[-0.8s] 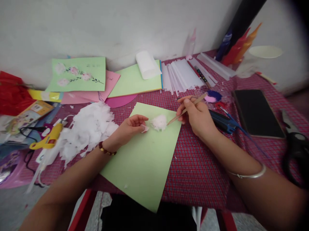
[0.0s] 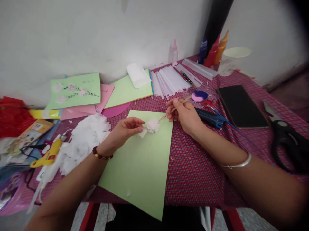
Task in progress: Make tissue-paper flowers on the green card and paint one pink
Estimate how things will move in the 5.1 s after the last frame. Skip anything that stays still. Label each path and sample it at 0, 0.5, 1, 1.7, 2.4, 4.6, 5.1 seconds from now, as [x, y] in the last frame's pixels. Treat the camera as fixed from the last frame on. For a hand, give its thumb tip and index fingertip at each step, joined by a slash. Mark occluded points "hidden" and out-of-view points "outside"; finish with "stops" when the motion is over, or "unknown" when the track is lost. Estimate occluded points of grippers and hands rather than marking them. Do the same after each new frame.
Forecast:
wooden stick: [176, 108] [190, 99] [178, 106] [174, 110] [176, 111] hidden hidden
small white tissue piece: [143, 132] [159, 122] [157, 125] hidden hidden hidden hidden
left hand: [144, 129]/[144, 124] [162, 117]/[162, 121] [160, 123]/[161, 126] [152, 137]/[149, 119] [151, 136]/[149, 120] [81, 194]/[85, 195] [82, 187]/[83, 183]
right hand: [172, 97]/[168, 105] [186, 86]/[180, 94] [173, 96]/[170, 104] [168, 103]/[167, 108] [173, 102]/[170, 108] unknown

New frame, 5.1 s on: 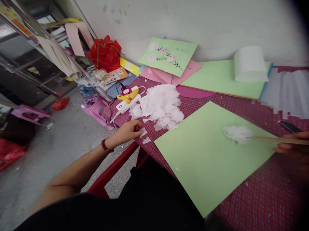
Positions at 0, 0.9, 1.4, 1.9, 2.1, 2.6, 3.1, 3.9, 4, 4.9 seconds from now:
wooden stick: hidden [302, 143] [295, 139] outside [307, 145] [257, 149] [250, 154] [299, 154] [291, 154] [245, 160]
small white tissue piece: [143, 132] [242, 130] [234, 132] [244, 130] [245, 128] hidden hidden hidden hidden hidden
left hand: [140, 132]/[142, 130] [235, 131]/[233, 132] [229, 136]/[227, 136] [231, 134]/[235, 137] [232, 135]/[235, 137] [218, 116]/[224, 119] [216, 120]/[222, 123] [217, 120]/[222, 123] [217, 120]/[222, 122] [229, 132]/[231, 126]

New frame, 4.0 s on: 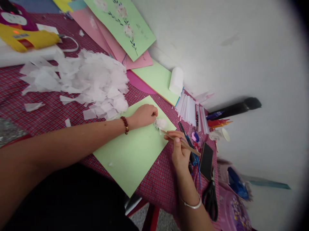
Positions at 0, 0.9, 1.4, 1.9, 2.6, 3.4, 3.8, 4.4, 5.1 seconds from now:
wooden stick: [181, 142] [161, 147] [187, 145] [184, 143] [183, 142] [182, 140] [179, 139] [180, 139] [170, 144]
left hand: [153, 116]/[155, 119] [157, 127]/[159, 122] [156, 120]/[160, 118] [155, 126]/[154, 128] [154, 125]/[152, 127] [152, 121]/[152, 122] [152, 121]/[152, 121] [155, 125]/[157, 128] [158, 119]/[158, 120]
right hand: [176, 138]/[169, 136] [159, 141]/[152, 135] [183, 140]/[174, 138] [182, 139]/[173, 137] [180, 138]/[173, 136] [179, 134]/[171, 135] [175, 134]/[169, 134] [177, 134]/[171, 134] [164, 140]/[160, 137]

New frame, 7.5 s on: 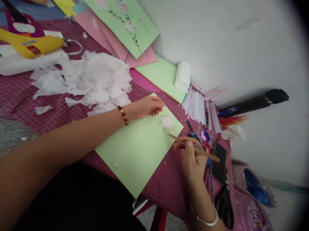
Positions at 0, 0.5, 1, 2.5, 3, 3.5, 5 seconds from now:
wooden stick: [193, 147] [189, 138] [191, 138] [186, 151] [274, 167] hidden [200, 150]
green card with a tissue flower: [139, 142] [139, 142] [139, 142] [138, 128] [192, 117] [183, 154] [140, 151]
left hand: [165, 108]/[162, 108] [157, 87]/[152, 98] [165, 135]/[170, 125] [159, 106]/[159, 102] [194, 46]/[178, 51] [144, 144]/[148, 139] [143, 170]/[142, 170]
right hand: [187, 141]/[179, 140] [195, 132]/[182, 139] [193, 131]/[181, 138] [186, 145]/[181, 149] [290, 172]/[249, 146] [217, 159]/[208, 152] [212, 146]/[197, 144]

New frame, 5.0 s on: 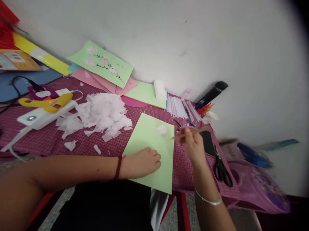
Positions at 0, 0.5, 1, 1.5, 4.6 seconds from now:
wooden stick: [183, 134] [171, 124] [173, 125] [181, 124] [184, 150]
yellow hot glue gun: [50, 103] [50, 103] [50, 103] [50, 103] [142, 127]
left hand: [155, 164]/[154, 165] [159, 165]/[158, 164] [159, 163]/[159, 161] [152, 129]/[155, 128] [139, 129]/[136, 129]
right hand: [187, 129]/[181, 131] [164, 123]/[162, 127] [169, 121]/[167, 127] [178, 120]/[174, 122] [183, 149]/[175, 144]

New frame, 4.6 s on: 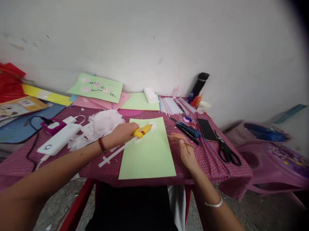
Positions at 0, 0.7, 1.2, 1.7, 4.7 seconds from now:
wooden stick: [182, 141] [158, 140] [160, 132] [161, 132] [166, 135]
yellow hot glue gun: [142, 132] [132, 126] [132, 129] [138, 129] [48, 134]
left hand: [138, 133]/[136, 134] [132, 132]/[132, 131] [131, 135]/[132, 134] [135, 134]/[134, 135] [49, 142]/[52, 142]
right hand: [180, 140]/[173, 138] [155, 140]/[151, 137] [158, 132]/[155, 132] [159, 132]/[155, 131] [164, 134]/[163, 133]

